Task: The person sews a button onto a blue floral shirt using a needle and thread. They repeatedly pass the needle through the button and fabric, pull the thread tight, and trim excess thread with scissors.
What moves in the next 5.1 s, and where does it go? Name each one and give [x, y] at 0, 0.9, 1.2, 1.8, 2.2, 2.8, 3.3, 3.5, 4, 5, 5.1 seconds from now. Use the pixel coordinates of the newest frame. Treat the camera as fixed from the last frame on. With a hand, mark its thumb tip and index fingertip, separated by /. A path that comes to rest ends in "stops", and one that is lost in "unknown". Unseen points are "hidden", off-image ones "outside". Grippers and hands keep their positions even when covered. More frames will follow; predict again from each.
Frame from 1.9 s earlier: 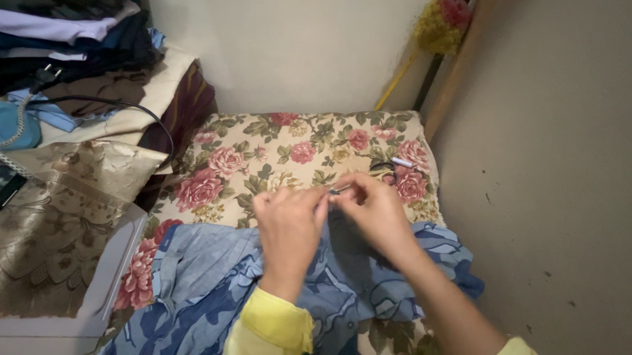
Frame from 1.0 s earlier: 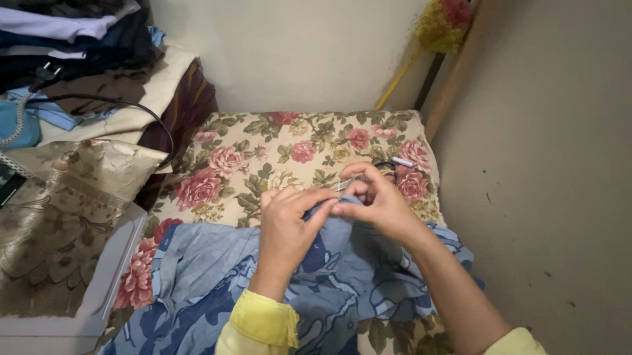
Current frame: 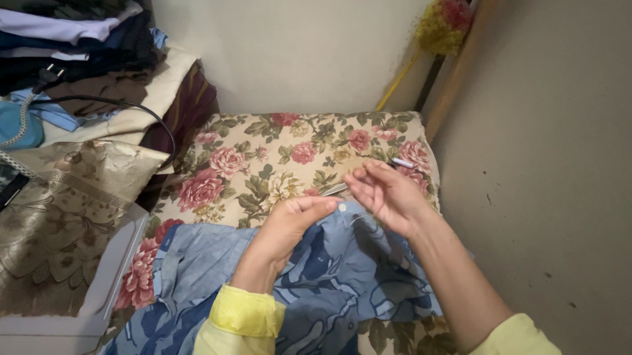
sewing needle with white thread: [349, 179] [358, 175] [361, 181] [344, 191] [342, 195] [345, 198] stops
left hand: [331, 204]/[343, 205] [334, 203]/[344, 204] [333, 203]/[344, 204] [334, 205]/[344, 202] [330, 202]/[337, 199] stops
right hand: [373, 161]/[367, 166] [360, 183]/[361, 183] [361, 193]/[364, 190] [352, 193]/[346, 191] [349, 197]/[340, 197] [352, 199]/[343, 198] [351, 200]/[343, 199] [351, 201]/[343, 200] stops

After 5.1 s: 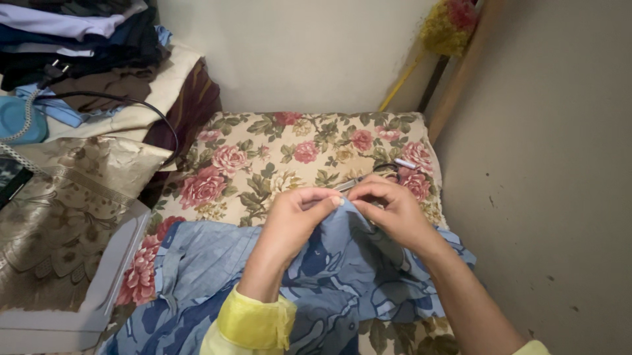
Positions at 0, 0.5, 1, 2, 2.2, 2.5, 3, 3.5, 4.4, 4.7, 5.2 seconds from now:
sewing needle with white thread: [348, 199] [346, 200] [347, 200] [358, 182] [352, 192] [350, 198] [351, 200] [350, 198] stops
right hand: [355, 205]/[350, 201] [354, 204]/[348, 201] [354, 203]/[348, 201] [360, 186]/[360, 182] [359, 196]/[359, 193] [359, 201]/[352, 197] [359, 200]/[350, 203] [358, 199]/[348, 203] [357, 196]/[351, 202] [357, 195]/[349, 198] [355, 196]/[346, 197]

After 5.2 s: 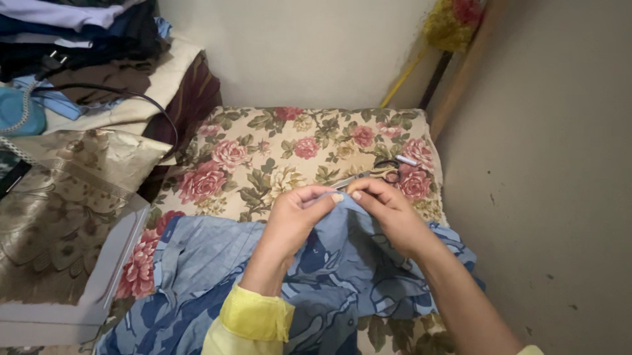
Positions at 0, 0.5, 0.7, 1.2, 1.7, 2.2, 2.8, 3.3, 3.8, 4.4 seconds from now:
blue floral shirt: [308, 276] [310, 276] [313, 272] [323, 270] [318, 276] [318, 273] [314, 276] stops
small white button: [340, 197] [345, 199] [356, 198] [373, 202] [363, 195] [358, 175] [347, 183] [354, 191] [351, 191] [348, 192]
sewing needle with white thread: [349, 194] [354, 196] [364, 195] [380, 198] [370, 189] [365, 173] [356, 181] stops
left hand: [335, 199]/[339, 194] [340, 200]/[343, 197] [347, 202]/[350, 197] [365, 207]/[366, 199] [355, 197]/[358, 190] [352, 177]/[357, 173] [340, 186]/[344, 183] [349, 192]/[354, 186] [346, 192]/[353, 183] [342, 193]/[353, 185]
right hand: [356, 196]/[347, 196] [362, 199]/[355, 197] [371, 198]/[363, 198] [390, 197]/[382, 198] [379, 192]/[374, 191] [372, 175]/[364, 177] [362, 186]/[358, 183] [364, 188]/[358, 187] stops

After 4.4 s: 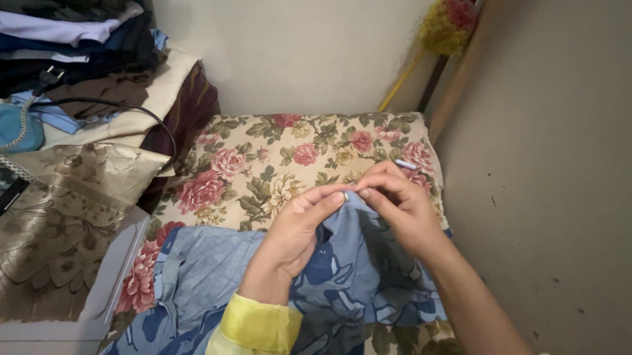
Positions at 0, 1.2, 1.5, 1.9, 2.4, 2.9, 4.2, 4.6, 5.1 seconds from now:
small white button: [345, 197] [337, 205] [345, 207] [341, 207] [342, 213] [338, 213] [351, 195] [351, 202] [356, 205]
sewing needle with white thread: [354, 190] [349, 201] [355, 205] [352, 205] [352, 210] [350, 209] [360, 194] [360, 197] [364, 204]
left hand: [339, 199]/[350, 190] [334, 204]/[340, 195] [338, 209]/[345, 202] [337, 209]/[344, 202] [337, 213]/[343, 207] [337, 213]/[343, 206] [345, 196]/[348, 191] [349, 208]/[348, 194] [343, 212]/[342, 203]
right hand: [364, 195]/[357, 192] [362, 207]/[353, 202] [359, 210]/[355, 207] [363, 210]/[358, 200] [364, 218]/[358, 208] [365, 217]/[356, 206] [365, 203]/[357, 198] [371, 201]/[363, 196] [377, 209]/[375, 198]

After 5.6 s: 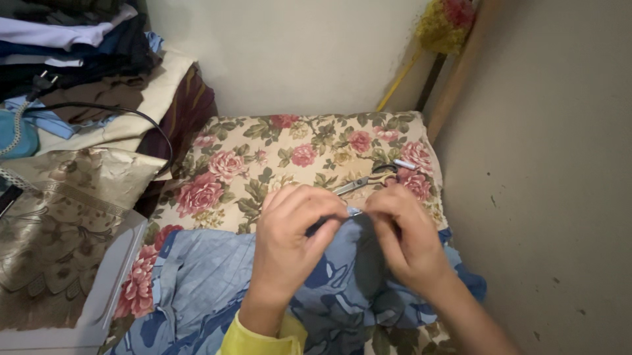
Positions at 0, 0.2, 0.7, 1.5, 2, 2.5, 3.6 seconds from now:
small white button: [354, 211] hidden hidden hidden hidden [349, 226] [347, 221]
sewing needle with white thread: [362, 211] [357, 211] [366, 216] [360, 212] [361, 215] [354, 219] [347, 213]
left hand: [339, 221]/[338, 213] [340, 221]/[339, 216] [341, 221]/[342, 213] [339, 220]/[334, 210] [340, 226]/[337, 218] [344, 228]/[348, 222] [340, 221]/[345, 223]
right hand: [378, 215]/[373, 209] [378, 213]/[378, 209] [382, 225]/[377, 216] [380, 219]/[373, 207] [375, 218]/[368, 208] [364, 218]/[356, 215] [361, 221]/[356, 213]

